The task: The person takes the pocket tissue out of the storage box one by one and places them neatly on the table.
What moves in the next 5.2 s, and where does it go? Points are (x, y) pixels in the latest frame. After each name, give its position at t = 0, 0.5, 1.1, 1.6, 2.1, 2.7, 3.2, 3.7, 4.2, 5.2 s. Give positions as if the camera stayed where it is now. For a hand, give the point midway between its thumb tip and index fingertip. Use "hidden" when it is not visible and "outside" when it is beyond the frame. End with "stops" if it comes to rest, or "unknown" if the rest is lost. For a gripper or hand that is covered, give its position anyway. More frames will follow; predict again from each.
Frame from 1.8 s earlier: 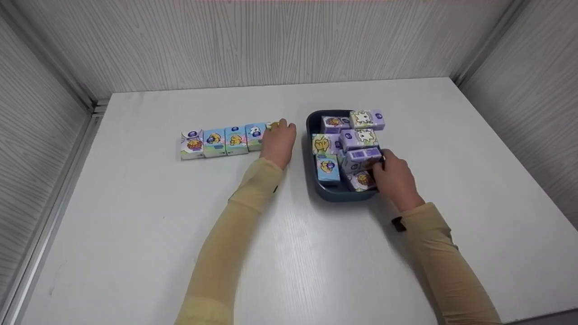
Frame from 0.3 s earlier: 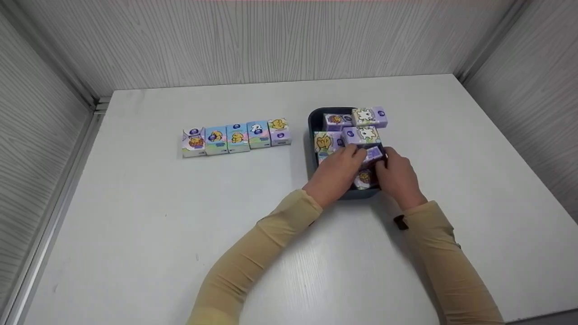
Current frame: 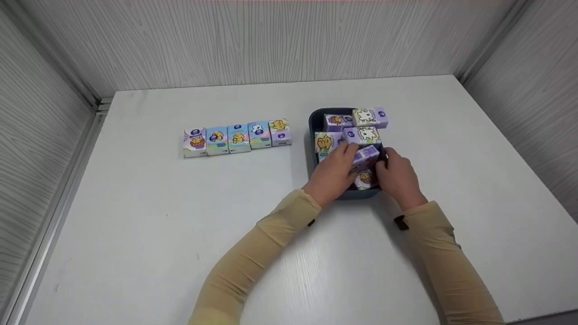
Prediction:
purple tissue pack with orange cartoon: (363, 157) (363, 158) (363, 156) (351, 145) (330, 148) (277, 172) (256, 184) (252, 184) (224, 178) (194, 170)
left hand: (354, 156) (351, 156) (350, 152) (342, 133) (322, 137) (272, 152) (257, 168) (256, 184) (229, 174) (199, 165)

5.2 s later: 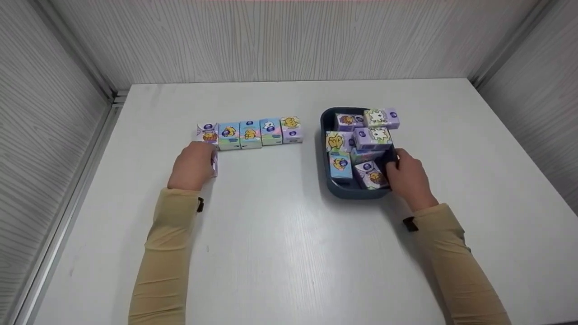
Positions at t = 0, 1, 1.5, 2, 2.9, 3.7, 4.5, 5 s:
left hand: (211, 159) (218, 158) (261, 158) (310, 166) (347, 167) (346, 163) (349, 162) (354, 164)

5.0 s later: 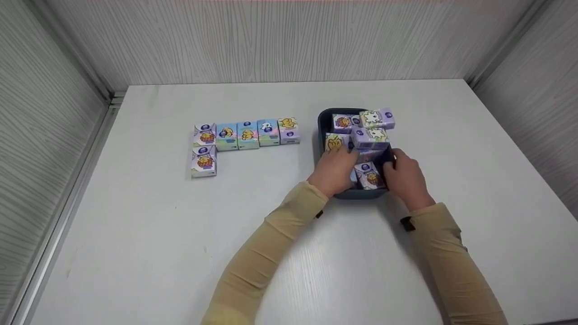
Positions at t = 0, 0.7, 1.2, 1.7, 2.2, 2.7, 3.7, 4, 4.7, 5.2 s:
blue tissue pack: (346, 172) (352, 167) (355, 163) (354, 161) (356, 150) (330, 155) (283, 176) (282, 177) (275, 174) (267, 171)
left hand: (351, 165) (356, 160) (359, 156) (358, 154) (361, 146) (334, 151) (285, 173) (284, 174) (282, 177) (275, 173)

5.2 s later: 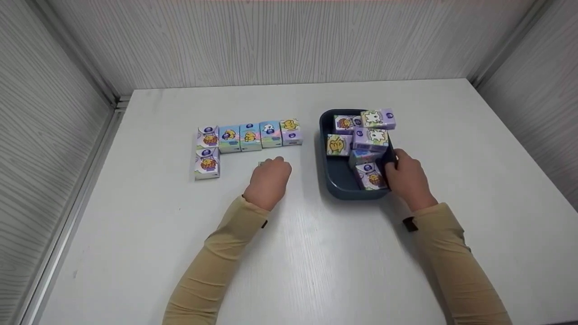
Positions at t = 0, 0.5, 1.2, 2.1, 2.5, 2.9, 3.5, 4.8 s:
blue tissue pack: (269, 172) hidden hidden hidden (230, 162) stops
left hand: (278, 174) (258, 164) (240, 158) (237, 154) (214, 157) (219, 157) (217, 155) (323, 160)

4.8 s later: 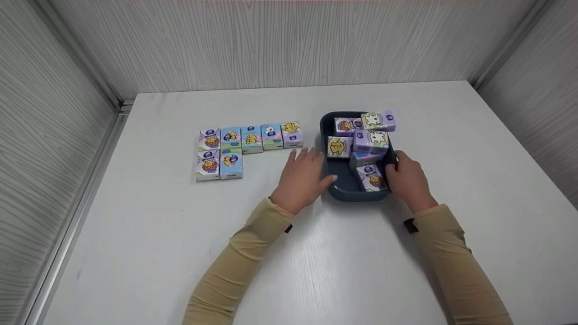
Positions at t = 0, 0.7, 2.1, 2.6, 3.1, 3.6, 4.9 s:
purple tissue pack with orange cartoon: (371, 178) (371, 178) (363, 178) (363, 181) (360, 180) (362, 179) (317, 158)
left hand: (324, 161) (351, 170) (367, 177) (361, 175) (362, 173) (362, 175) (323, 157)

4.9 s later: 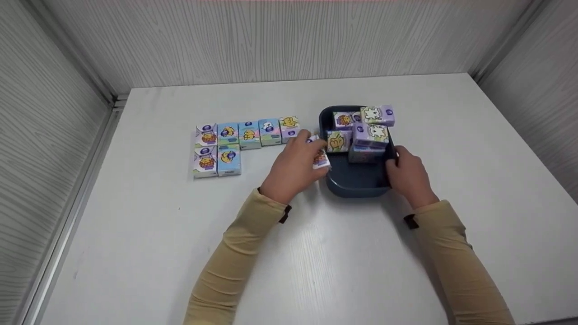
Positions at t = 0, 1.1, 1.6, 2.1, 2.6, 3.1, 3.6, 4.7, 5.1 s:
purple tissue pack with orange cartoon: (316, 153) (273, 169) (253, 161) stops
left hand: (322, 153) (278, 169) (263, 160) (260, 153) (263, 152) (309, 139) (355, 138) (368, 151) (367, 149)

